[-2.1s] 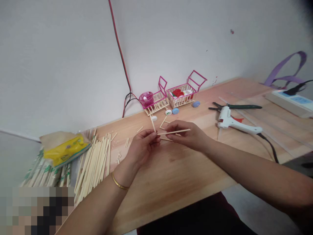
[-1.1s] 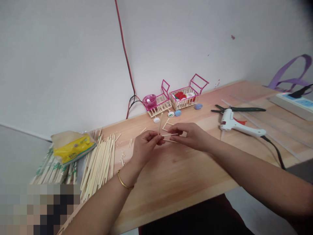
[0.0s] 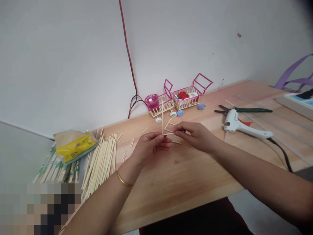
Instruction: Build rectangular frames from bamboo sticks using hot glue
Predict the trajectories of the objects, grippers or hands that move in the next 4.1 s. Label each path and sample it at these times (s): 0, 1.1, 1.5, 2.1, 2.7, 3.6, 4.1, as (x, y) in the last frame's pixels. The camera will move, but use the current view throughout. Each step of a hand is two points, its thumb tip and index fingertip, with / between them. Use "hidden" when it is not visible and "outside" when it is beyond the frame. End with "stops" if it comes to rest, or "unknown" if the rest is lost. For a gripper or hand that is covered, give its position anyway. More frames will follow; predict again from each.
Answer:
L-shaped bamboo stick piece: (166, 134) (176, 147) (173, 135) (174, 134) (173, 134) (172, 134) (167, 133)
left hand: (164, 136)/(166, 136) (170, 140)/(169, 145) (174, 143)/(172, 146) (173, 142)/(174, 145) (173, 142)/(172, 146) (170, 143)/(171, 145) (160, 132)/(161, 136)
right hand: (177, 133)/(174, 134) (175, 142)/(173, 142) (173, 143)/(175, 147) (175, 142)/(177, 146) (175, 143)/(175, 145) (175, 143)/(177, 145) (188, 129)/(196, 143)

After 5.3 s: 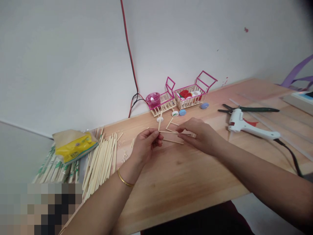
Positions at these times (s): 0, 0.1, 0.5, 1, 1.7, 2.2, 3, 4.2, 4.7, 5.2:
L-shaped bamboo stick piece: (169, 133) (169, 134) (167, 136) (166, 158) (170, 160) (171, 158) (170, 159) stops
single bamboo stick: (173, 142) (173, 142) (173, 142) (173, 142) (171, 142) (170, 140) (170, 140) (170, 140) (172, 125) (161, 133)
left hand: (160, 132)/(159, 134) (161, 132)/(160, 134) (162, 133)/(162, 136) (143, 122)/(145, 127) (160, 148)/(161, 147) (166, 162)/(165, 161) (160, 153)/(160, 154) (153, 149)/(153, 152) (152, 148)/(154, 150) (155, 142)/(156, 139)
right hand: (180, 135)/(176, 132) (180, 136)/(177, 134) (177, 143)/(176, 142) (177, 157)/(177, 159) (190, 144)/(189, 146) (194, 152)/(197, 155) (188, 139)/(186, 140) unknown

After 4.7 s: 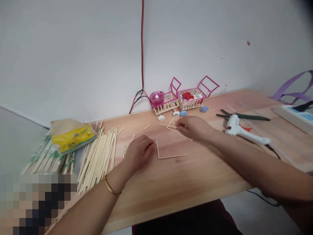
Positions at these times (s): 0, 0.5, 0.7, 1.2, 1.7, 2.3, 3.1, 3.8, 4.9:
single bamboo stick: (174, 123) (164, 129) (160, 134) (147, 132) (148, 138) (154, 149) (154, 150) (154, 150) (154, 153)
rectangular bamboo frame: (179, 131) (179, 131) (179, 131) (177, 129) (171, 141) (170, 150) (170, 150) (170, 150) (173, 149)
left hand: (153, 144)/(154, 146) (157, 138)/(158, 135) (163, 133)/(164, 135) (148, 126)/(149, 131) (154, 131)/(151, 137) (160, 144)/(157, 150) (159, 145)/(157, 151) (159, 146)/(156, 153) (160, 149)/(155, 154)
right hand: (179, 127)/(180, 128) (175, 135)/(175, 136) (173, 140)/(173, 141) (181, 135)/(184, 137) (177, 145)/(179, 149) (176, 155)/(180, 157) (175, 155)/(180, 157) (175, 155)/(180, 158) (184, 140)/(184, 142)

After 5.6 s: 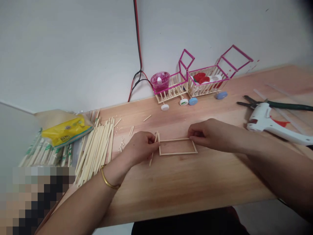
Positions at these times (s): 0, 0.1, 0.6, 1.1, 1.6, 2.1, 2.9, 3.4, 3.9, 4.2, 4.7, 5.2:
single bamboo stick: (154, 149) (154, 149) (154, 149) (154, 149) (153, 146) (160, 143) (172, 139) (172, 139) (173, 133) (173, 138) stops
left hand: (161, 144)/(157, 149) (161, 144)/(158, 149) (159, 144)/(156, 150) (160, 144)/(156, 149) (160, 140)/(155, 148) (175, 153)/(173, 156) (158, 141)/(156, 147) (159, 141)/(158, 147) (160, 141)/(157, 147) (162, 144)/(157, 150) stops
right hand: (193, 137)/(196, 141) (193, 137)/(197, 142) (193, 138)/(195, 140) (188, 154)/(191, 154) (189, 151)/(192, 152) (179, 147)/(172, 147) (186, 136)/(184, 137) (184, 137)/(183, 139) (186, 133)/(181, 135) (186, 137)/(181, 139) stops

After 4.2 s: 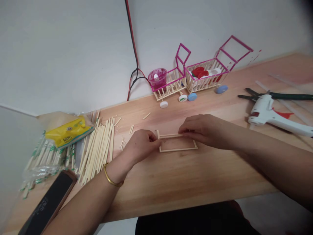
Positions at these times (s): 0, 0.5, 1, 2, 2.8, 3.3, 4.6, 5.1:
rectangular bamboo frame: (178, 144) (178, 143) (177, 147) (150, 120) stops
left hand: (161, 141)/(157, 147) (161, 142)/(157, 148) (159, 142)/(156, 148) (139, 122)/(135, 130) (156, 138)/(158, 141) stops
right hand: (185, 133)/(180, 135) (183, 134)/(179, 137) (184, 135)/(179, 137) (182, 135)/(178, 137) (182, 136)/(178, 137) (181, 135)/(178, 137) (189, 128)/(188, 130) (189, 124)/(188, 127)

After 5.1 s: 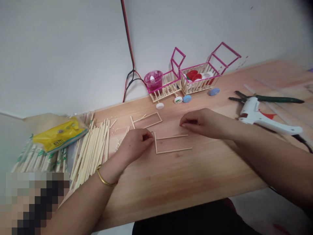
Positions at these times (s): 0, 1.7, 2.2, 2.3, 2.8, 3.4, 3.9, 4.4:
white hot glue gun: (258, 116) (256, 114) (225, 119) (219, 120) (184, 125) (180, 132) (189, 122) (183, 133)
right hand: (184, 125)/(184, 128) (253, 124)/(254, 116) unknown

